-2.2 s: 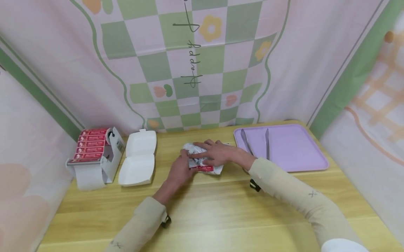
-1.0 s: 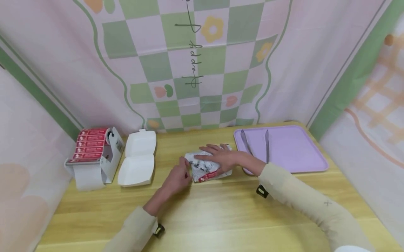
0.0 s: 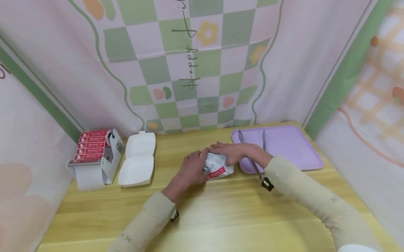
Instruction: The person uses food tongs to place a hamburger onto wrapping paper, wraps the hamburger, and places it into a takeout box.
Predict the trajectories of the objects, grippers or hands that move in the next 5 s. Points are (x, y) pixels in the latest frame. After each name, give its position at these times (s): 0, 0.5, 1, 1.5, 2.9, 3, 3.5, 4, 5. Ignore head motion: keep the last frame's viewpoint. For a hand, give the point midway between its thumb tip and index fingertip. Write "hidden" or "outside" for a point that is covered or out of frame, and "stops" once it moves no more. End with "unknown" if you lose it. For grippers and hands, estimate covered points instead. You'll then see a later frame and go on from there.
hamburger wrapped in printed paper: (215, 165) (214, 166) (209, 166) (212, 168) (214, 168) (206, 166) (192, 170) (190, 168) (190, 172)
white clamshell takeout box with red label: (138, 160) (138, 160) (138, 160) (142, 157) (185, 159) (184, 158) (188, 150) (187, 147) (191, 149)
left hand: (218, 162) (214, 166) (156, 165) (138, 175) (186, 176) (188, 177) stops
right hand: (225, 157) (223, 162) (217, 161) (217, 161) (215, 161) (209, 160) (195, 165) (193, 160) (193, 165)

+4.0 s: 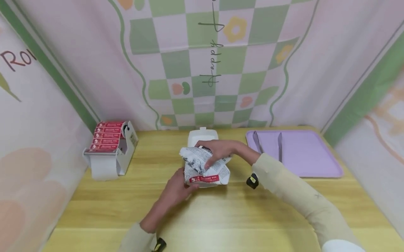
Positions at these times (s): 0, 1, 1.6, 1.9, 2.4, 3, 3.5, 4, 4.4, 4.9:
hamburger wrapped in printed paper: (205, 167) (204, 171) (207, 170) (207, 170) (211, 174) (210, 176) (210, 171) (206, 169) (206, 169) hidden
white clamshell takeout box with red label: (203, 146) (206, 148) (208, 149) (208, 149) (212, 152) (211, 153) (211, 154) (210, 158) stops
left hand: (204, 176) (202, 177) (217, 165) (218, 169) (227, 171) (226, 177) (228, 167) unknown
right hand: (208, 159) (207, 164) (217, 152) (228, 144) (229, 134) (231, 132) (227, 140) (223, 158) (217, 163) (211, 163)

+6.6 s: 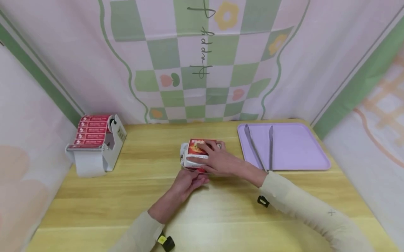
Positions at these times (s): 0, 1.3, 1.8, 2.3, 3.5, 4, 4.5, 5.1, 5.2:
left hand: (208, 167) (208, 168) (209, 169) (208, 168) (211, 171) (213, 170) (215, 171) (201, 176) (193, 171)

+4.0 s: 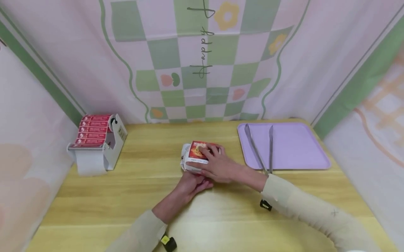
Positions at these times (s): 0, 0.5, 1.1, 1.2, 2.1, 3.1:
left hand: (213, 170) (215, 170) (201, 175) (193, 170) (209, 161) (211, 162)
right hand: (202, 168) (202, 167) (207, 160) (207, 160) (212, 160) (212, 161)

